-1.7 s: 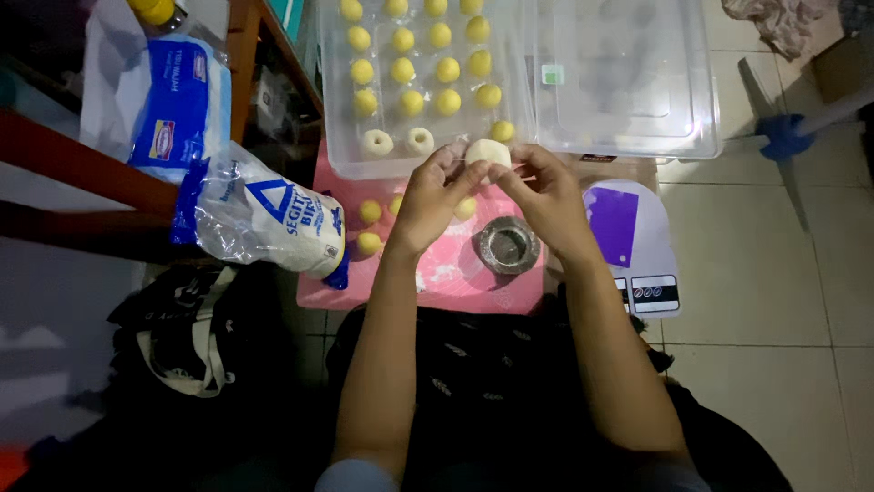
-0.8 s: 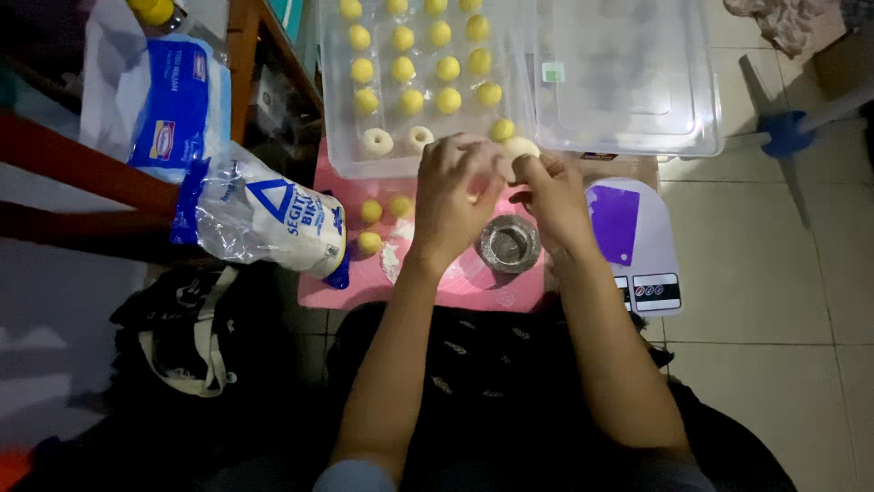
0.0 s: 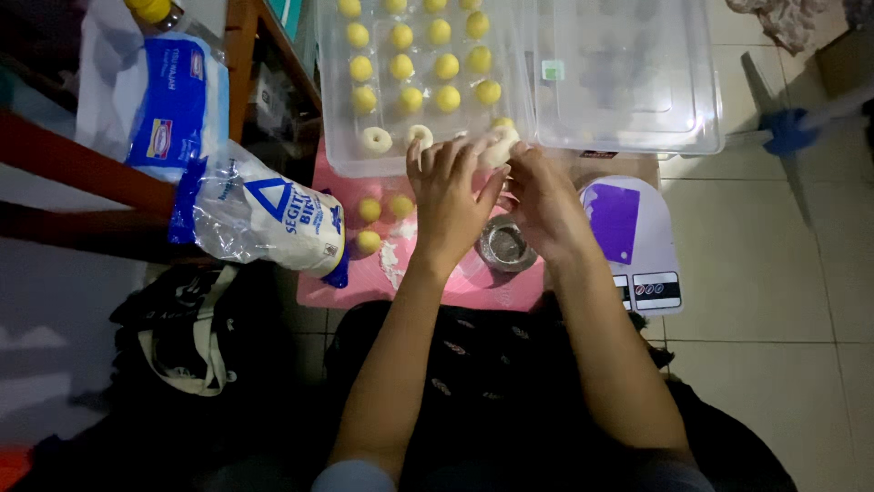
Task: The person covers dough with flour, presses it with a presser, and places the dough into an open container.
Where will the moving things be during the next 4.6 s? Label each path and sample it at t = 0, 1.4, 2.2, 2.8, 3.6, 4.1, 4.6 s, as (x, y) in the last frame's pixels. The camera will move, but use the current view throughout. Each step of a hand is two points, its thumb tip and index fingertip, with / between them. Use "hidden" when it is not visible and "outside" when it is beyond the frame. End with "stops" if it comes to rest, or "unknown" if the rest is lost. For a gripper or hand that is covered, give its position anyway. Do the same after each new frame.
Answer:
pale dough ring: (498, 148) (484, 169) (480, 169) (482, 165) (481, 154) (438, 127) (450, 133)
left hand: (509, 170)/(487, 142) (441, 135)/(462, 138) (438, 139)/(465, 153) (432, 135)/(460, 159) (426, 126)/(445, 143) (308, 131)/(313, 108) (302, 128)/(329, 113)
right hand: (514, 148)/(502, 155) (536, 130)/(495, 165) (532, 129)/(472, 168) (508, 153)/(477, 165) (485, 150)/(493, 147) (443, 123)/(451, 106) (472, 114)/(468, 107)

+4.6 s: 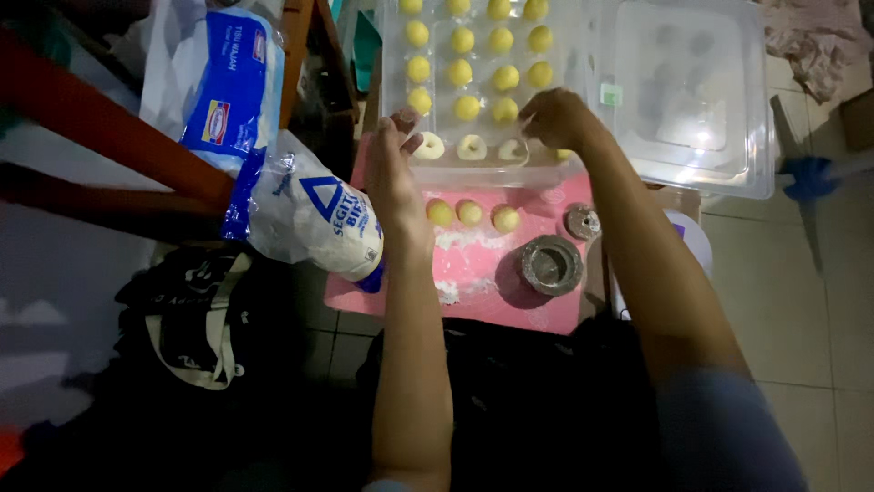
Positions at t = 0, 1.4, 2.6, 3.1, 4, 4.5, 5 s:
purple dough scraper: (679, 232) (472, 272) (442, 257) (446, 261) (457, 252) (498, 231) (681, 238)
left hand: (380, 129)/(407, 116) (354, 136)/(374, 114) (381, 135)/(397, 114) (384, 135)/(405, 113) (380, 137)/(395, 116) (385, 134)/(404, 110) (394, 131)/(413, 112)
right hand: (525, 128)/(521, 120) (488, 263)/(471, 262) (443, 256)/(437, 248) (445, 259)/(442, 256) (474, 239)/(455, 235) (498, 225)/(480, 220) (699, 235)/(699, 217)

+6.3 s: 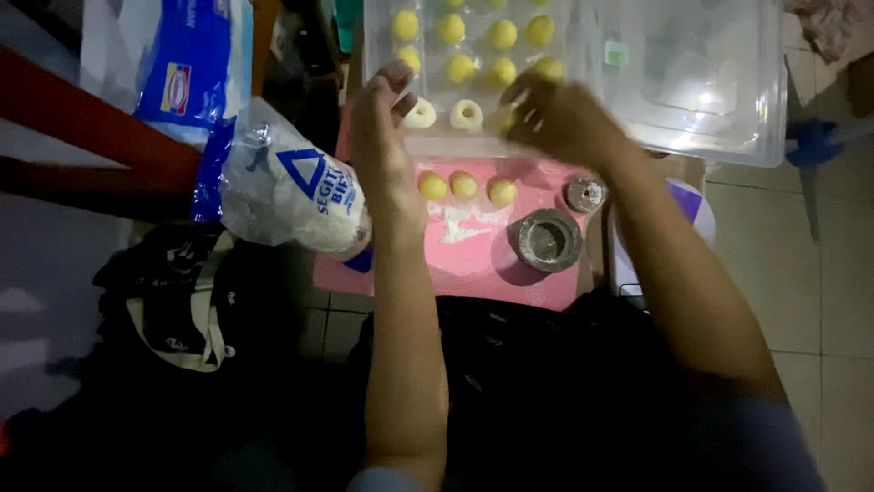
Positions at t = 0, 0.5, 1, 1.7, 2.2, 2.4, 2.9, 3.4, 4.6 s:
yellow dough ball: (507, 120) (510, 185) stops
round yellow dough piece: (501, 191) (501, 191) (497, 187) (457, 213) (463, 211) (457, 215) (457, 214) (456, 218) (451, 218)
left hand: (378, 89)/(396, 66) (390, 88)/(411, 68) (404, 83)/(427, 72) (402, 87)/(422, 65) (397, 87)/(417, 64) (397, 87)/(418, 63) (397, 89)/(422, 68) stops
right hand: (510, 131)/(509, 111) (520, 178)/(519, 180) (483, 185)/(494, 167) (465, 215)/(453, 201) (469, 221)/(466, 206) (473, 217)/(463, 214) (463, 227)/(453, 187) (468, 223)/(451, 225) (458, 221)/(453, 223)

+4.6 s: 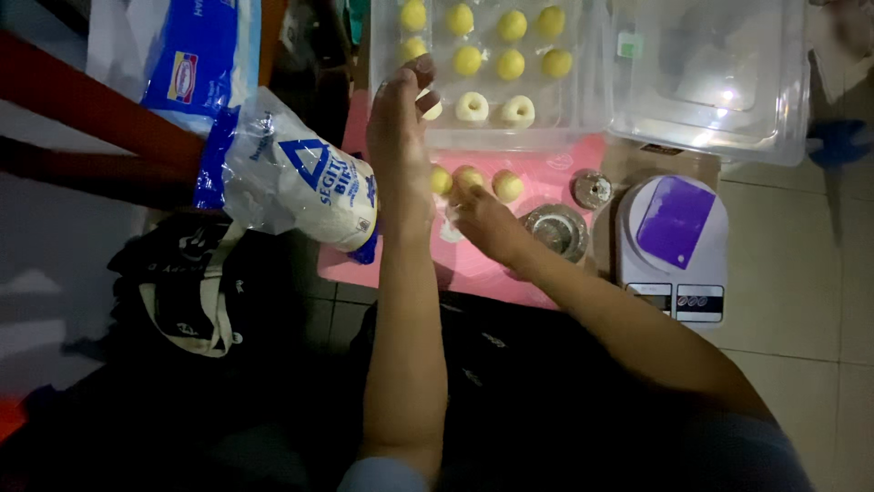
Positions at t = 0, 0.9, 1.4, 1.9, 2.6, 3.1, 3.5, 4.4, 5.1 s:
round yellow dough piece: (456, 213) (478, 196) (486, 248) stops
small round metal presser: (591, 189) (591, 189) (591, 189) (589, 186) (484, 244) (484, 247) (498, 213) (480, 243) (484, 247)
left hand: (403, 83)/(427, 66) (414, 81)/(436, 61) (418, 78)/(444, 58) (411, 83)/(437, 60) (413, 82)/(435, 61) (402, 83)/(430, 64) stops
right hand: (464, 216)/(458, 218) (485, 203)/(478, 196) (525, 232)/(511, 224) (579, 198)/(607, 165) (476, 241)/(498, 238) (495, 239)/(498, 242) (516, 231)/(524, 199) (472, 238)/(492, 238) (485, 253)/(501, 221)

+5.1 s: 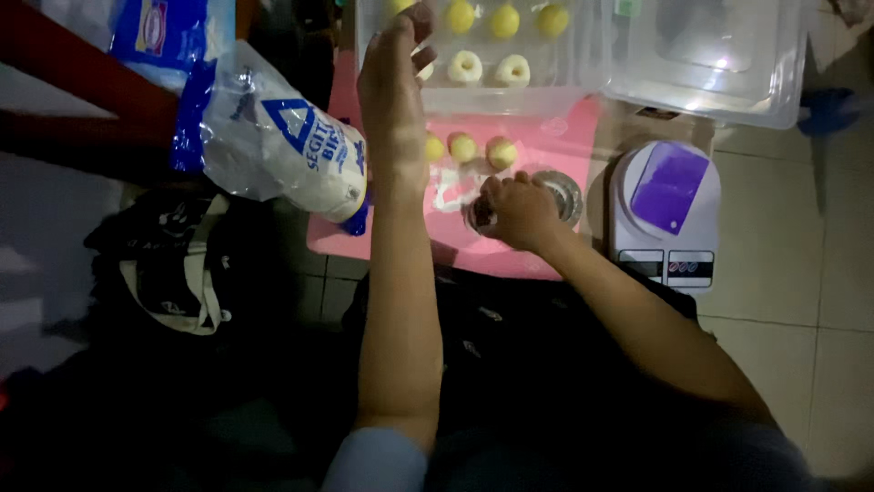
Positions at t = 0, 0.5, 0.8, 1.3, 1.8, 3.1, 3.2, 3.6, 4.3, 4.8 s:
small round metal presser: (482, 215) (482, 215) (477, 210) (482, 218) (479, 212) (486, 212) (484, 214) (508, 168) (487, 210) (481, 211)
right hand: (481, 225)/(496, 192) (478, 218)/(493, 196) (478, 214)/(487, 196) (479, 209)/(491, 202) (483, 211)/(484, 210) (486, 216)/(490, 194) (487, 218)/(491, 195) (495, 192)/(508, 154) (477, 206)/(489, 201) (470, 206)/(483, 196)

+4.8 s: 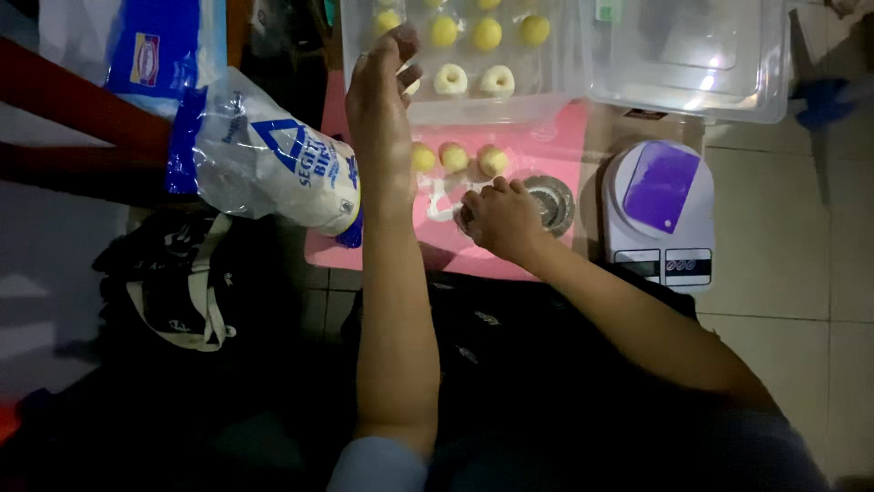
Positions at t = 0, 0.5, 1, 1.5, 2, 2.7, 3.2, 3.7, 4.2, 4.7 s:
round yellow dough piece: (475, 224) (475, 224) (475, 224) (470, 224) (505, 145) (572, 118) (576, 122) (562, 128) (572, 123) (591, 116)
small round metal presser: (470, 219) (566, 157) (575, 157) (584, 157) hidden hidden hidden hidden hidden hidden
left hand: (387, 51)/(412, 33) (383, 50)/(404, 27) (394, 48)/(418, 28) (399, 51)/(421, 31) (430, 58)/(441, 53) (538, 119)/(524, 116) (539, 127)/(529, 124) (524, 130)/(518, 129) (529, 116)/(527, 114) (560, 101)/(552, 131)
right hand: (463, 214)/(476, 203) (556, 176)/(563, 147) (537, 159)/(542, 150) (468, 212)/(479, 206) (501, 151)/(510, 148) (552, 124)/(560, 109) (554, 127)/(560, 108) (540, 132)/(543, 116) (553, 127)/(559, 108) (565, 121)/(572, 105)

